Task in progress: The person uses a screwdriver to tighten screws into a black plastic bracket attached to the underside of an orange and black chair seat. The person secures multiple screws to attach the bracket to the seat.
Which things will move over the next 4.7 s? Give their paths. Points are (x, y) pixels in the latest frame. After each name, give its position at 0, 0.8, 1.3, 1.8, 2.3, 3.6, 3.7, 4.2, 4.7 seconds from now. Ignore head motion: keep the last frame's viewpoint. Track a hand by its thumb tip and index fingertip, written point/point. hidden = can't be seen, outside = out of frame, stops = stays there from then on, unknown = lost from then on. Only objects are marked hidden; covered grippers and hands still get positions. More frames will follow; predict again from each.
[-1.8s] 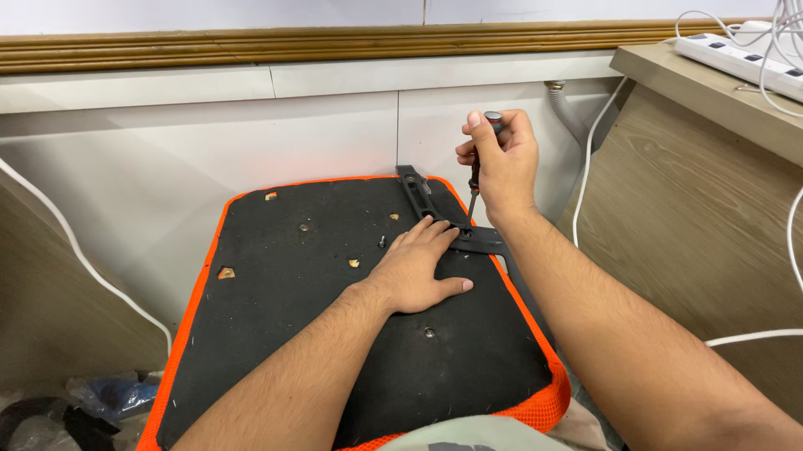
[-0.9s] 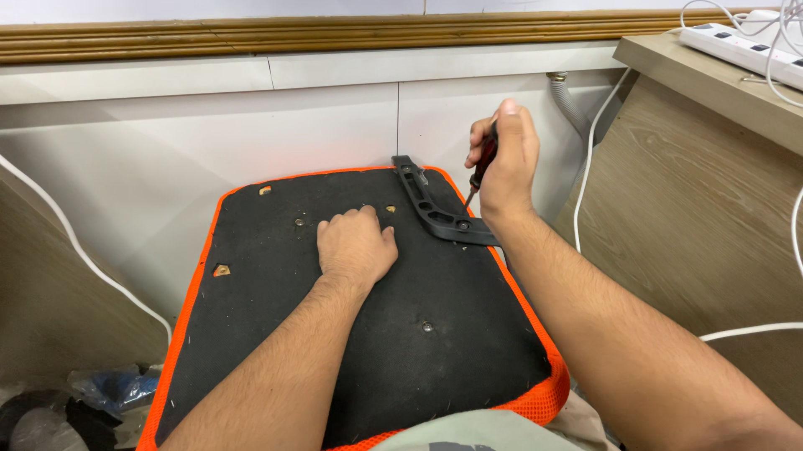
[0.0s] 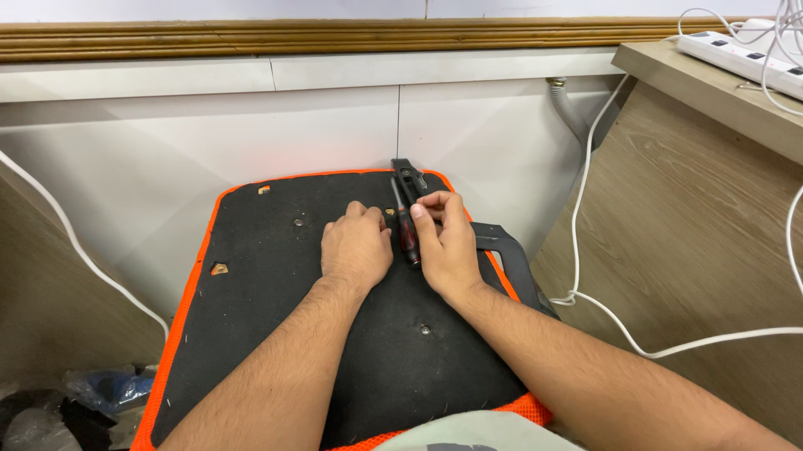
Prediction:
left hand: (388, 234)/(379, 229) (380, 211)/(372, 218) (388, 224)/(379, 220) (381, 230)/(363, 206) (381, 230)/(359, 198) (377, 229)/(350, 189) (381, 230)/(345, 180) (382, 231)/(341, 172) (381, 231)/(341, 174)
right hand: (418, 212)/(424, 206) (405, 231)/(404, 218) (407, 232)/(414, 217) (402, 231)/(408, 209) (404, 228)/(406, 208) (399, 238)/(394, 225) (401, 234)/(398, 221) (404, 230)/(402, 208) (397, 237)/(393, 221)

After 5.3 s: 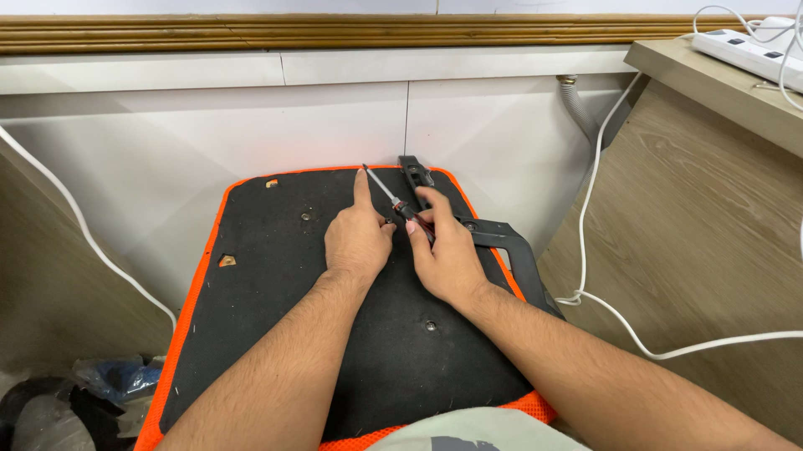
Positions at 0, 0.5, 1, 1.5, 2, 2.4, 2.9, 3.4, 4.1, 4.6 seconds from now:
red and black screwdriver: (405, 210) (406, 224) (406, 226) (412, 214) (449, 195) (455, 198) (457, 195) (450, 174) (444, 169) (437, 157)
small dark screw: hidden hidden (353, 200) (370, 207) (387, 214) (398, 206) stops
left hand: (388, 227)/(356, 174) (389, 226)/(377, 214) (364, 204)/(354, 198) (362, 216)/(356, 208) (388, 217)/(391, 211) (396, 207)/(396, 202) (400, 208)/(401, 201) (401, 217)/(393, 188) stops
right hand: (413, 229)/(422, 194) (410, 234)/(426, 198) (412, 247)/(419, 226) (420, 228)/(428, 213) (460, 201)/(470, 192) (463, 203)/(476, 191) (469, 197)/(483, 182) (463, 161)/(473, 132) (455, 155)/(460, 128) (438, 136)/(440, 107)

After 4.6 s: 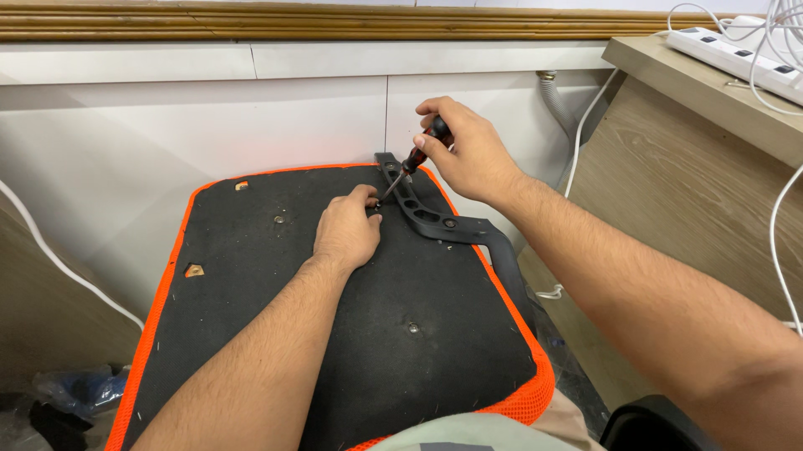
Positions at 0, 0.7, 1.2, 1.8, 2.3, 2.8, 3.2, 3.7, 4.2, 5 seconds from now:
red and black screwdriver: (415, 159) (405, 162) (396, 163) (389, 163) (395, 163) (395, 161) stops
right hand: (416, 138)/(419, 108) (409, 151)/(414, 138) (402, 161)/(390, 139) (390, 153)/(388, 139) (402, 151)/(388, 131) (406, 153)/(388, 122) (393, 141)/(411, 122) (383, 143)/(384, 117) (395, 133)/(416, 122) (394, 136)/(419, 118)

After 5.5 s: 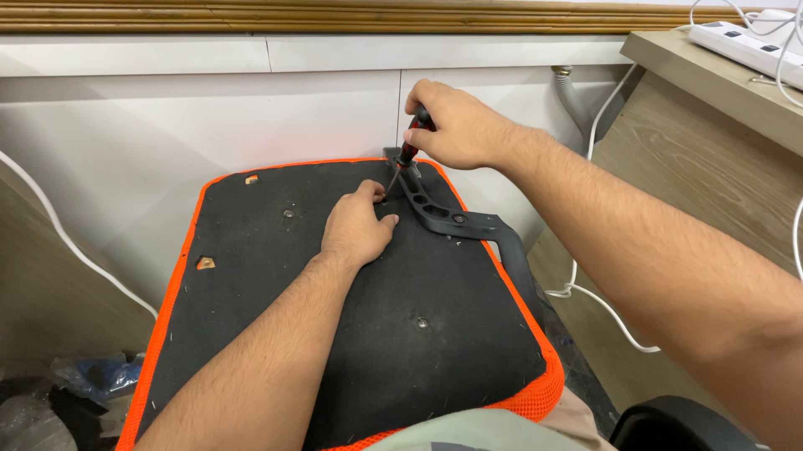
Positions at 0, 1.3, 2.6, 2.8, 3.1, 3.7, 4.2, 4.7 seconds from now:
right hand: (405, 134)/(412, 109) (413, 133)/(435, 127) (391, 120)/(417, 106) (389, 116)/(403, 99) (397, 129)/(410, 109) (391, 123)/(413, 109) (408, 126)/(421, 117) (408, 138)/(412, 122)

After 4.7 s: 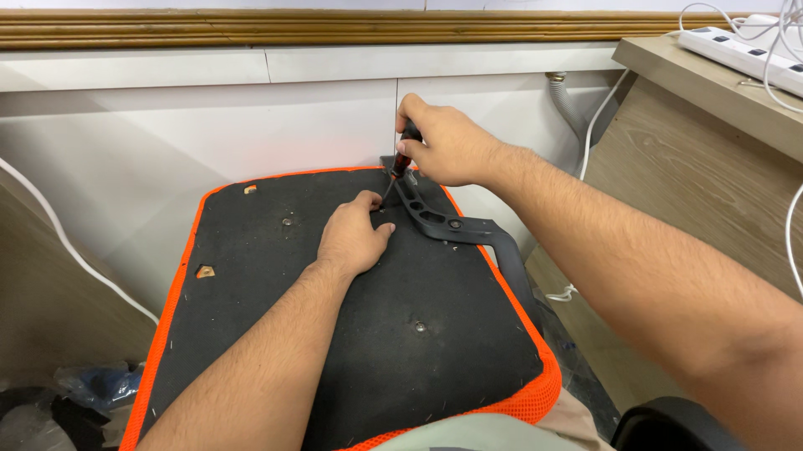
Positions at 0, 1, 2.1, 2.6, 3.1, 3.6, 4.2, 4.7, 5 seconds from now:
red and black screwdriver: (401, 162) (418, 176) (395, 148) stops
left hand: (389, 228)/(375, 201) (392, 232)/(377, 204) (397, 239)/(382, 211) stops
right hand: (403, 145)/(407, 129) (402, 181)/(409, 164) (377, 179)/(388, 191) (380, 186)/(392, 193) (381, 190)/(384, 191) (381, 183)/(380, 186) (383, 184)/(381, 187) (382, 185)/(389, 197) (378, 186)/(387, 195)

